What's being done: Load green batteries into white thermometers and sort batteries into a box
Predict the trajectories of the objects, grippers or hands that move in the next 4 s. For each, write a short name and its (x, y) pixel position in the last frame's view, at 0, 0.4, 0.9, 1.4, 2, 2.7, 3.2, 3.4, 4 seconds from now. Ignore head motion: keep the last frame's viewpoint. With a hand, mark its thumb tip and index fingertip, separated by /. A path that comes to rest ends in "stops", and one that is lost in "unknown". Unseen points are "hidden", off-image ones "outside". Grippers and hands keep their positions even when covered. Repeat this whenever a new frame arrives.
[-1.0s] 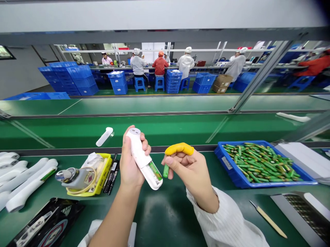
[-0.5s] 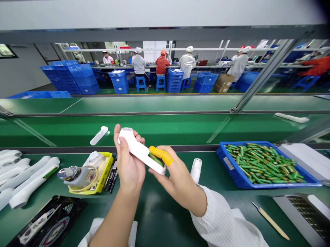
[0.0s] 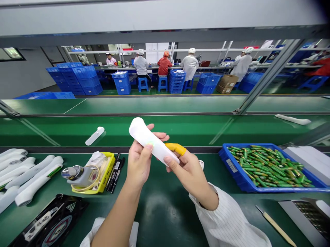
white thermometer: (153, 142) (148, 151) (160, 140) (167, 147) (154, 142) (138, 132) stops
white thermometer: (201, 165) (201, 165) (201, 165) (201, 165) (201, 165) (241, 182) (208, 160) (167, 155) (135, 149)
pair of green batteries: hidden hidden hidden hidden hidden hidden (238, 130) (213, 128) (150, 168)
left hand: (153, 141)/(152, 126) (145, 155)/(155, 139) (168, 150)/(163, 128) (174, 152)/(175, 139) (160, 144)/(159, 137) (201, 183)/(196, 168) (171, 146)/(168, 135) (145, 134)/(149, 131) (129, 132)/(136, 132)
right hand: (164, 156)/(159, 149) (161, 163)/(165, 174) (168, 150)/(168, 159) (246, 148)/(252, 151) (237, 150)/(238, 150) (251, 143)/(253, 143) (242, 124)/(235, 121) (218, 125)/(211, 122) (147, 177)/(150, 170)

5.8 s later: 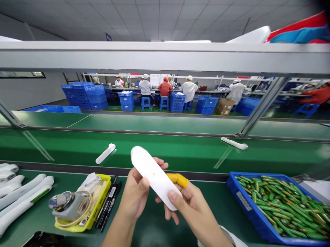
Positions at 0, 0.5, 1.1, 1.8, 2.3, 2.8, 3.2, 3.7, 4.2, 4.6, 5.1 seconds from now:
white thermometer: (155, 178) (162, 183) (163, 177) (158, 170) (142, 155) (130, 155) stops
white thermometer: (235, 143) (235, 143) (235, 143) (235, 143) (235, 143) (235, 143) (235, 143) (191, 135) (158, 152) (147, 177) (145, 179)
pair of green batteries: hidden hidden hidden hidden hidden hidden (232, 162) (223, 166) (208, 173) (188, 184) (170, 194)
left hand: (149, 176)/(155, 160) (153, 182)/(165, 164) (165, 180)/(163, 154) (166, 167)/(165, 160) (147, 163)/(144, 153) (161, 171)/(158, 163) (157, 168)/(155, 165) (159, 171)/(161, 167) (160, 169)/(161, 155) (141, 160)/(150, 155) (139, 161)/(148, 167)
right hand: (166, 188)/(157, 182) (166, 188)/(160, 196) (169, 182)/(161, 179) (246, 178)/(249, 181) (251, 180)/(250, 182) (253, 183)/(248, 180) (236, 157)/(228, 159) (197, 144)/(199, 144) (167, 153)/(170, 157) (187, 184)/(175, 173) (169, 194)/(176, 204)

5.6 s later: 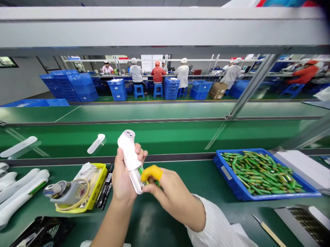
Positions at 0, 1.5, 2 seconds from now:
white thermometer: (131, 161) (140, 156) (141, 155)
pair of green batteries: (142, 173) (153, 166) hidden
left hand: (121, 146)/(134, 152) (139, 149)/(132, 139) (140, 154)/(142, 139)
right hand: (140, 185)/(145, 186) (147, 178)/(148, 159) (156, 167)/(152, 158)

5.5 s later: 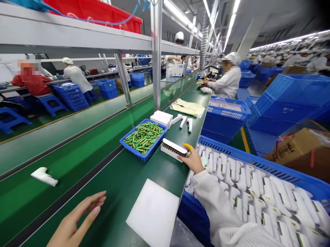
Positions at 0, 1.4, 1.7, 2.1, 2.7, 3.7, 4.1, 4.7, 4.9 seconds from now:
white cardboard battery box: (174, 150) (78, 223) (70, 229) stops
wooden-handled craft knife: hidden (34, 235) (40, 246) (56, 244) (62, 240) outside (52, 242) (55, 225) (58, 222)
pack of green batteries: hidden hidden (73, 230) (70, 228) (72, 225) (73, 228) (69, 231) (76, 235) (83, 233)
right hand: (178, 156)/(183, 145) (74, 211)/(84, 216) (75, 223)/(85, 224) (77, 232)/(80, 233) (80, 230)/(81, 233) (77, 232)/(87, 243) (81, 220)/(96, 224) (71, 232)/(83, 225) (78, 223)/(89, 214)

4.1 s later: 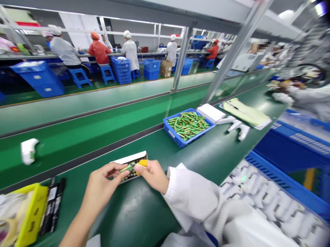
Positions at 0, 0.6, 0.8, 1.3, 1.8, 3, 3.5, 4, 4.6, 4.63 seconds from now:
wooden-handled craft knife: (140, 167) (147, 158) (148, 157) (187, 128) (164, 152) hidden hidden (138, 172) stops
pack of green batteries: (128, 168) (135, 173) (139, 174) hidden hidden hidden hidden hidden hidden hidden
left hand: (129, 172)/(127, 170) (132, 174)/(134, 170) (121, 167)/(122, 167) (123, 172)/(129, 169) (132, 177)/(131, 174) (129, 172)/(126, 166) (128, 174)/(128, 170) (132, 173)/(129, 165) (130, 175)/(129, 173) (130, 175)/(129, 173)
right hand: (137, 165)/(143, 174) (134, 170)/(137, 169) (138, 167)/(142, 165) (180, 129)/(183, 130) (155, 154)/(154, 153) (133, 175)/(136, 186) (135, 173)/(138, 183) (136, 170)/(137, 180) stops

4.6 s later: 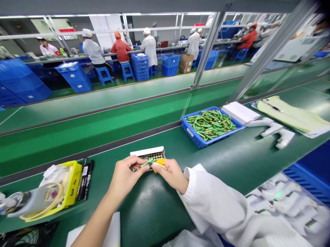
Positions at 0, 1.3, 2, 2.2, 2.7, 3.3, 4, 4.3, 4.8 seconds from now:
wooden-handled craft knife: (157, 164) (209, 128) (171, 150) (161, 163) (159, 168) (161, 163) (166, 154) (202, 130) (186, 148)
pack of green batteries: hidden hidden hidden (150, 164) (150, 160) (151, 161) (157, 171) (187, 130) hidden
left hand: (148, 167)/(147, 165) (145, 168)/(151, 167) (153, 168)/(155, 167) (150, 164)/(151, 162) (148, 161)/(146, 156) (151, 167)/(147, 163) (149, 165)/(151, 163) (144, 167)/(145, 164) (149, 164)/(149, 165)
right hand: (153, 163)/(156, 171) (201, 129)/(203, 127) (169, 152)/(172, 160) (156, 163)/(163, 171) (152, 168)/(157, 176) (154, 162)/(158, 170) (156, 166)/(157, 166) (187, 131)/(189, 131) (175, 146)/(176, 152)

